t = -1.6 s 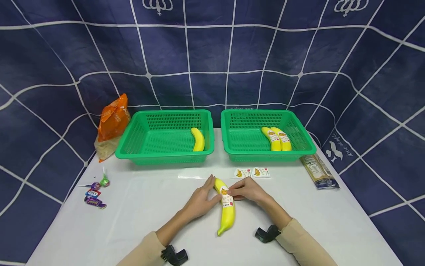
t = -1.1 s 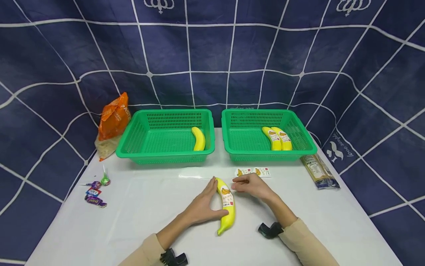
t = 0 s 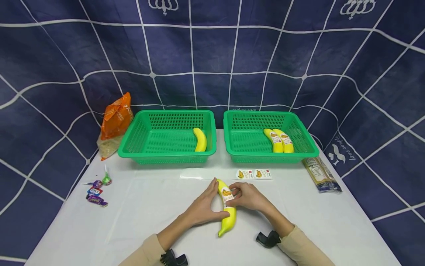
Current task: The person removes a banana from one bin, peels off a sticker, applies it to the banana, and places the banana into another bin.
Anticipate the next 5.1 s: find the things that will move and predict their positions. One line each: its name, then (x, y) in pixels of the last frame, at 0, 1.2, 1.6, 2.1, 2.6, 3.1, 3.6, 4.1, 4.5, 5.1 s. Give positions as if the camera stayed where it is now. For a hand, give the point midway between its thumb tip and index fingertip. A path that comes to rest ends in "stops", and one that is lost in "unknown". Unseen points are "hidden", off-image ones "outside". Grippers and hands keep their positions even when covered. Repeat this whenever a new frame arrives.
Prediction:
yellow banana with sticker: (229, 208) (229, 208) (230, 208) (229, 208) (229, 208) (253, 197) (274, 145) (271, 130) (265, 130) (264, 139)
left hand: (221, 199) (230, 157) (232, 142) (236, 140) unknown
right hand: (225, 199) (226, 202) (226, 202) (225, 201) (226, 201) (249, 188) (272, 140) (268, 124) (264, 126) (263, 138)

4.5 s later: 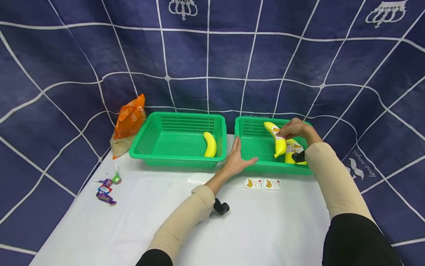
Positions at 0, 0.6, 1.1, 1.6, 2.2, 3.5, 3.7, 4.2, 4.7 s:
yellow banana with sticker: (279, 138) (277, 148) stops
right hand: (278, 134) (276, 146) (278, 146) (278, 148) (278, 148) (279, 143) (277, 144) (275, 141) (269, 142)

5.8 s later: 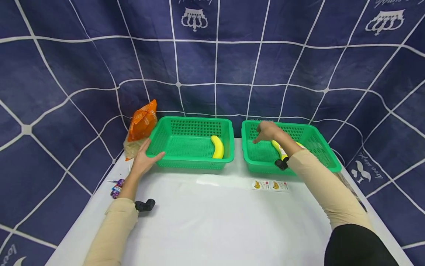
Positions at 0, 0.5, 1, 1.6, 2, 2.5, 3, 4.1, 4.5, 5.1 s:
yellow banana: (218, 147) (218, 147) (218, 147) (218, 147) (217, 148) (216, 148) (215, 148) (216, 141) (223, 137) (235, 154)
right hand: (253, 137) (225, 135) (211, 133) (208, 137) (211, 142) (211, 145) (211, 146) (213, 136) (219, 133) (226, 146)

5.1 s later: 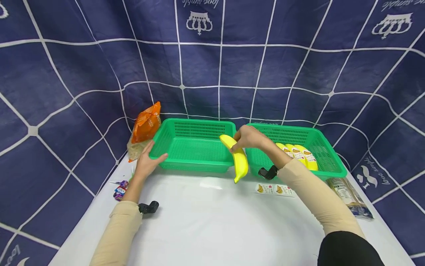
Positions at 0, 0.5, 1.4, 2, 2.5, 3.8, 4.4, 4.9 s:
yellow banana: (239, 157) (251, 191) (257, 224) stops
right hand: (230, 150) (237, 180) (246, 214) (250, 216) (248, 214) (248, 215) (247, 214) (255, 203)

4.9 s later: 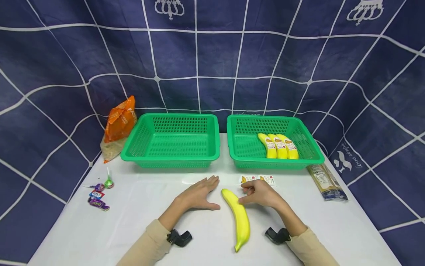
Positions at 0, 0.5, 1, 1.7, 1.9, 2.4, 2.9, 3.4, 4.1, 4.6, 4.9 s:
white sticker with banana picture: (247, 179) (247, 179) (247, 179) (243, 181) (243, 182) (243, 183) (242, 182) (247, 183) (253, 179) (251, 183) (251, 187)
right hand: (238, 197) (242, 184) (238, 183) (239, 185) (239, 185) (240, 182) (241, 180) (246, 181) (254, 174) (251, 178) (252, 181)

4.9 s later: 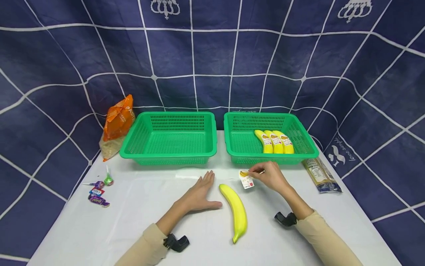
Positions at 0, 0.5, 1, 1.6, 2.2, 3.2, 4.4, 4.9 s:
white sticker with banana picture: (246, 180) (247, 185) (244, 195) (238, 203) stops
left hand: (215, 191) (229, 201) (232, 202) unknown
right hand: (248, 176) (248, 181) (245, 190) (240, 198) (239, 199) (238, 199) (239, 203) (239, 204)

